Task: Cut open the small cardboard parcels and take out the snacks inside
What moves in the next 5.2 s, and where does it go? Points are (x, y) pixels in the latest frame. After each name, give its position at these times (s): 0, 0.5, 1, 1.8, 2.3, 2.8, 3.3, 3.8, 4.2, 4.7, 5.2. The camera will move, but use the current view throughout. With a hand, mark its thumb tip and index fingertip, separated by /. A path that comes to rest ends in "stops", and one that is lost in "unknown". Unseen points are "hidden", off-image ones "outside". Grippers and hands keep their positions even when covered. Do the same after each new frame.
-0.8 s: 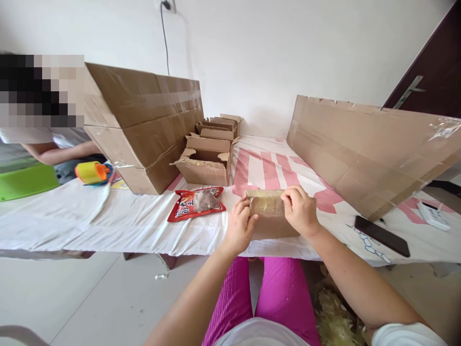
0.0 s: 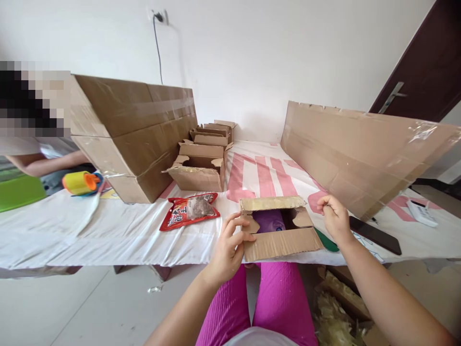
small taped cardboard parcel: (279, 229) (284, 247) (284, 251) (280, 243) (276, 223) (276, 223) (278, 225) (277, 228) stops
left hand: (238, 238)/(255, 240) (239, 258)/(255, 264) (238, 263)/(254, 268) (252, 242)/(256, 222) (255, 217)/(254, 210) (253, 216)/(253, 208) (253, 222)/(253, 209) stops
right hand: (325, 208)/(319, 206) (321, 215)/(314, 220) (312, 222)/(308, 231) (298, 232)/(290, 235) (295, 214)/(289, 219) (294, 211)/(290, 216) (283, 207)/(282, 199) (268, 216)/(271, 203) (272, 204)/(273, 202) stops

